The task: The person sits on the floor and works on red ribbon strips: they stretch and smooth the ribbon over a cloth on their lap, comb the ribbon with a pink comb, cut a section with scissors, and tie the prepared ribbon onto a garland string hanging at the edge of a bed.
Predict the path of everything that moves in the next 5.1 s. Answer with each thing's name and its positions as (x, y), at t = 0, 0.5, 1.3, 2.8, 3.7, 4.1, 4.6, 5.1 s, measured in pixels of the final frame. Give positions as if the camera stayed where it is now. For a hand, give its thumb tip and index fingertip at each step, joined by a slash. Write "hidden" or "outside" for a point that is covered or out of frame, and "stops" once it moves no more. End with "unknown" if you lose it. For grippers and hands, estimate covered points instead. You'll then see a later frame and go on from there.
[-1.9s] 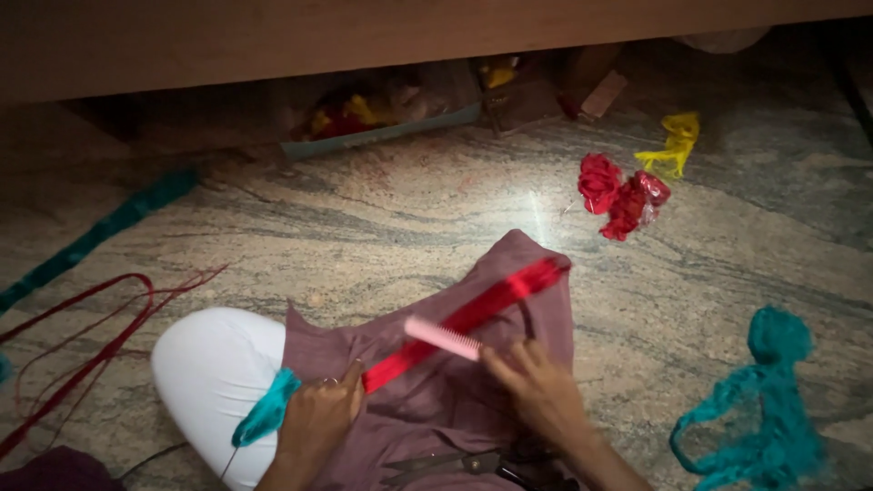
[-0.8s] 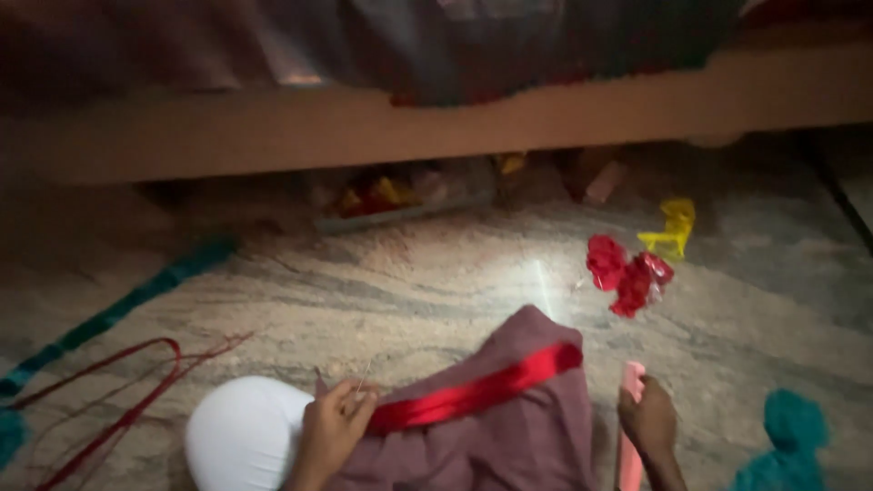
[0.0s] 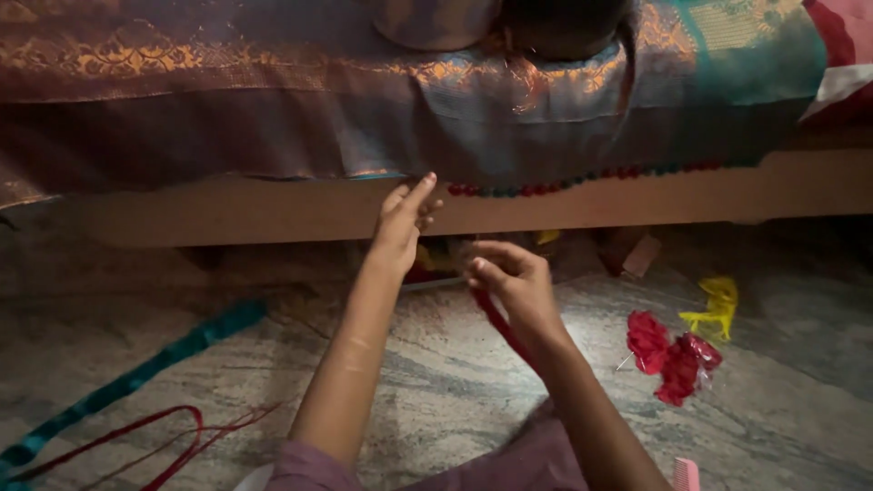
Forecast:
red silk thread bundle: (502, 325) (478, 308) (454, 291) (450, 289) (460, 290) (462, 292) (461, 283) (477, 272)
left hand: (432, 182)/(430, 187) (437, 199)/(439, 203) (437, 199)/(445, 205) (445, 195)/(447, 203) (448, 198)/(450, 205) (448, 200)/(446, 206) (451, 201)/(451, 202) (479, 204)/(484, 184)
right hand: (478, 259)/(472, 251) (456, 227)/(454, 224) (452, 225)/(451, 222) (453, 221)/(452, 217) (459, 220)/(458, 217) (460, 221)/(460, 219) (468, 200)/(477, 190) (486, 178)/(490, 177)

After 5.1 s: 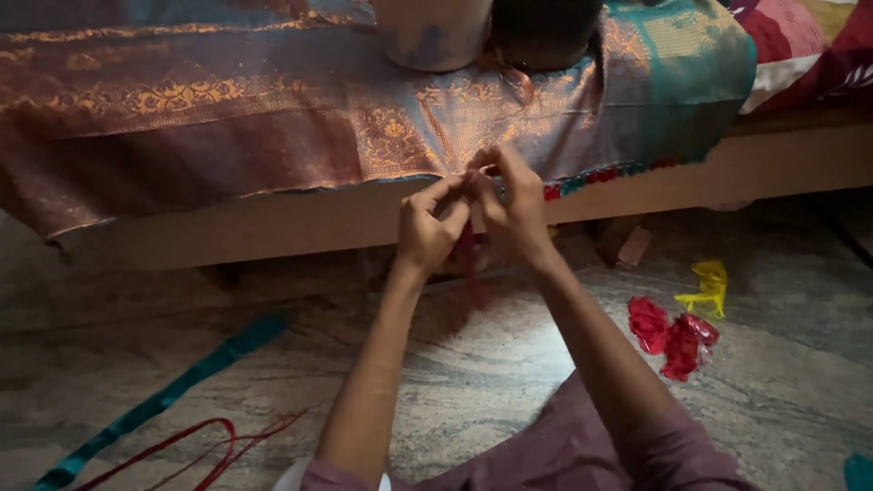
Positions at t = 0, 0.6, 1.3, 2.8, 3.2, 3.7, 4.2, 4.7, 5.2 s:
pink comb: (668, 433) (668, 433) (668, 433) (668, 433) (668, 433) (668, 433) (668, 433) (668, 433) (639, 339)
red silk thread bundle: (469, 259) (465, 241) (447, 179) (476, 306) (446, 279) (432, 261) (436, 248) (445, 228) (438, 222)
left hand: (467, 195)/(470, 176) (452, 172)/(468, 169) (426, 177)/(452, 178) (435, 190)/(419, 194) (429, 194)/(416, 197) (429, 202)/(419, 208) (427, 192)/(436, 194) (439, 182)/(446, 188) (438, 180)/(448, 188)
right hand: (471, 170)/(475, 168) (463, 133)/(466, 135) outside outside (460, 443)/(463, 446) (450, 194)/(443, 215) (444, 209)/(432, 215) (567, 293)/(572, 274) unknown

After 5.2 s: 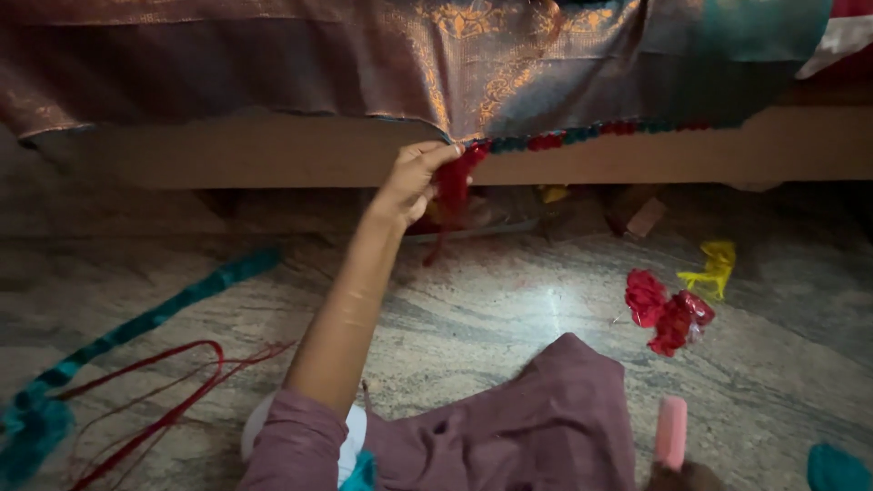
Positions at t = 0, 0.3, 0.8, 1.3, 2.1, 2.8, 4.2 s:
pink comb: (661, 338) (653, 295) hidden (549, 163) (551, 222) outside outside
red silk thread bundle: (452, 194) (446, 198) (448, 216) (455, 214) (461, 220) stops
left hand: (456, 149)/(464, 158) (447, 148)/(457, 157) (451, 159)/(461, 165) (455, 158)/(465, 166) (460, 164)/(466, 185) (466, 188)/(472, 186) (462, 173)/(459, 169)

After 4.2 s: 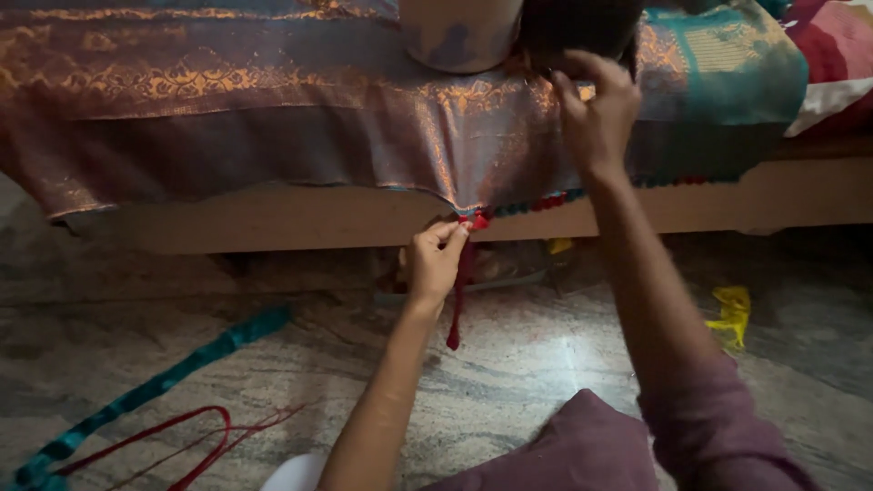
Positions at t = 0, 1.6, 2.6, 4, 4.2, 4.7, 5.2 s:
red silk thread bundle: (461, 273) (458, 279) (454, 267) (469, 207) (464, 224) (453, 266) (451, 274)
thin gold thread: (542, 75) hidden hidden hidden (452, 118) (466, 213) (445, 119)
left hand: (465, 226)/(463, 221) (462, 215)/(460, 213) (464, 204)/(462, 201) (460, 213)/(455, 212) (459, 208)/(446, 207) (456, 210)/(462, 210) (449, 214)/(440, 215)
right hand: (560, 71)/(564, 58) outside outside (423, 189)/(447, 191) (433, 180)/(423, 170) (480, 222)/(475, 209) (425, 193)/(431, 189)

